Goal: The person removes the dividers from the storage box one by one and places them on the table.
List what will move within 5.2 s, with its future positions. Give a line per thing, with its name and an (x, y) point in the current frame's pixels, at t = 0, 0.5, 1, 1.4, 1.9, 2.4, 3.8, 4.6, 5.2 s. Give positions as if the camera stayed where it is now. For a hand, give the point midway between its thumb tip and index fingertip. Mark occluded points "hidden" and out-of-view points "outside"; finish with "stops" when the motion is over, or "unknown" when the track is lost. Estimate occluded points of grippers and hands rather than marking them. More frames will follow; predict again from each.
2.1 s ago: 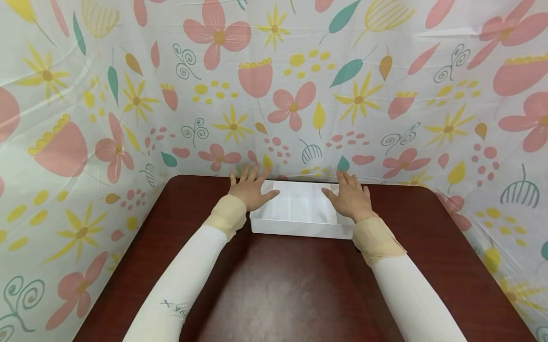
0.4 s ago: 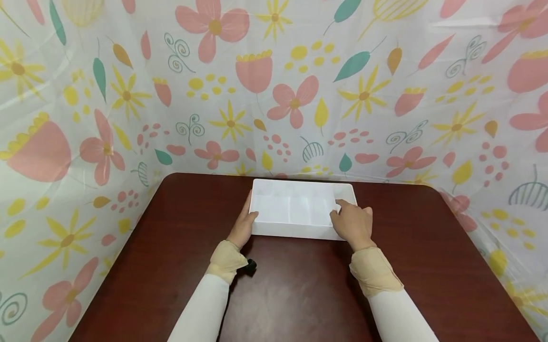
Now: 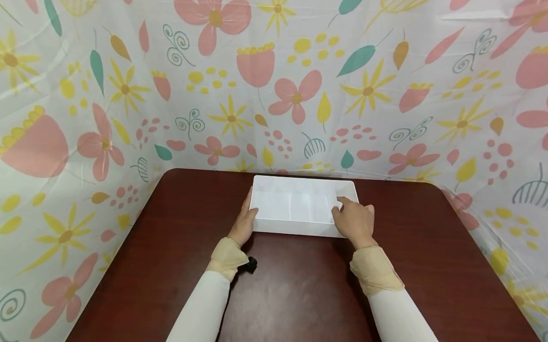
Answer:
white plastic divider: (334, 200) (332, 197) (335, 195) (338, 192) (345, 190) (362, 188) (368, 210) (367, 214) (366, 215)
right hand: (345, 202) (347, 198) (350, 193) (353, 189) (360, 185) (380, 192) (385, 214) (385, 220) (385, 222)

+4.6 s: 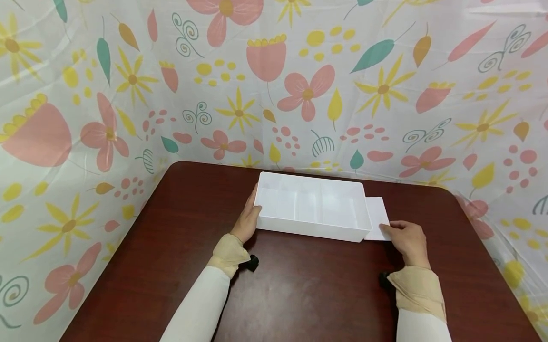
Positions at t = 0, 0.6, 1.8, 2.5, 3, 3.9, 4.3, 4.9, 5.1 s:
right hand: (394, 224) (394, 226) (391, 219) (385, 205) (368, 202) (338, 197) (328, 202) (327, 206) (328, 207)

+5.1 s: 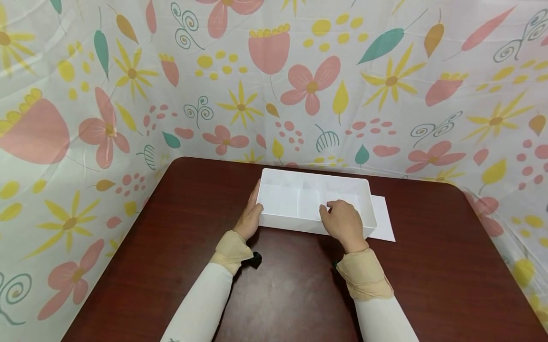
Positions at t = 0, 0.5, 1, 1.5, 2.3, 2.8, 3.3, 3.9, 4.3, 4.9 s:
white plastic divider: (325, 198) (325, 197) (326, 193) (326, 193) (328, 189) (330, 188) (340, 185) (366, 183) (390, 180) (412, 189)
right hand: (332, 204) (333, 203) (334, 199) (334, 202) (338, 197) (343, 194) (355, 191) (382, 188) (408, 189) (431, 198)

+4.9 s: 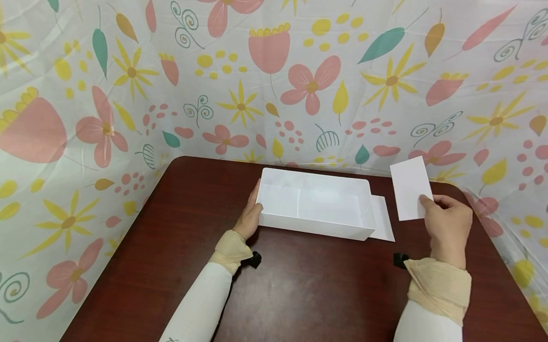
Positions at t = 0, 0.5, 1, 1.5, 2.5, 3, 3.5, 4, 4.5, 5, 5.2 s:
white plastic divider: (412, 189) (411, 202) (404, 213) (403, 213) (403, 216) (401, 217) stops
right hand: (431, 197) (430, 209) (422, 219) (422, 222) (426, 226) (425, 227) (422, 221) (408, 203) (394, 189) (375, 187) (366, 187)

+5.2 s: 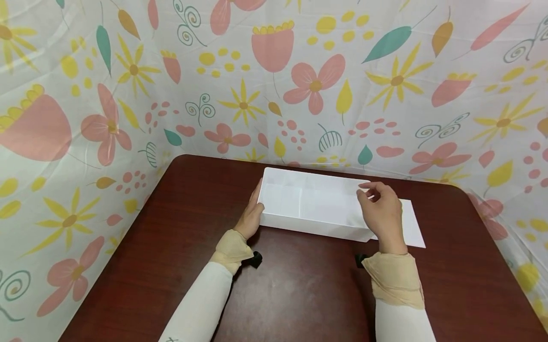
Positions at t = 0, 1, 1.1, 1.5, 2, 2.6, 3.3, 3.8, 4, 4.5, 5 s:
white plastic divider: (301, 198) (301, 198) (301, 198) (301, 198) (303, 194) (304, 191) (305, 189) (306, 187) (306, 186) (309, 184) (326, 180)
right hand: (369, 188) (323, 197) (319, 198) (308, 203) (310, 206) (312, 201) (312, 201) (315, 198) (315, 195) (321, 190) (342, 185)

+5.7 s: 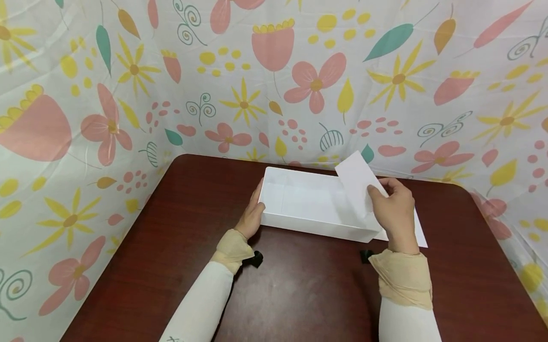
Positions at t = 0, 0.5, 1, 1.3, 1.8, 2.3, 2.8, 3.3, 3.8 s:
white plastic divider: (360, 183) (385, 185) (416, 190) (427, 197) (435, 205) (439, 215) (437, 219) (437, 222) (435, 223)
right hand: (381, 184) (407, 187) (436, 196) (447, 203) (454, 212) (458, 219) (455, 225) (458, 230) (459, 229)

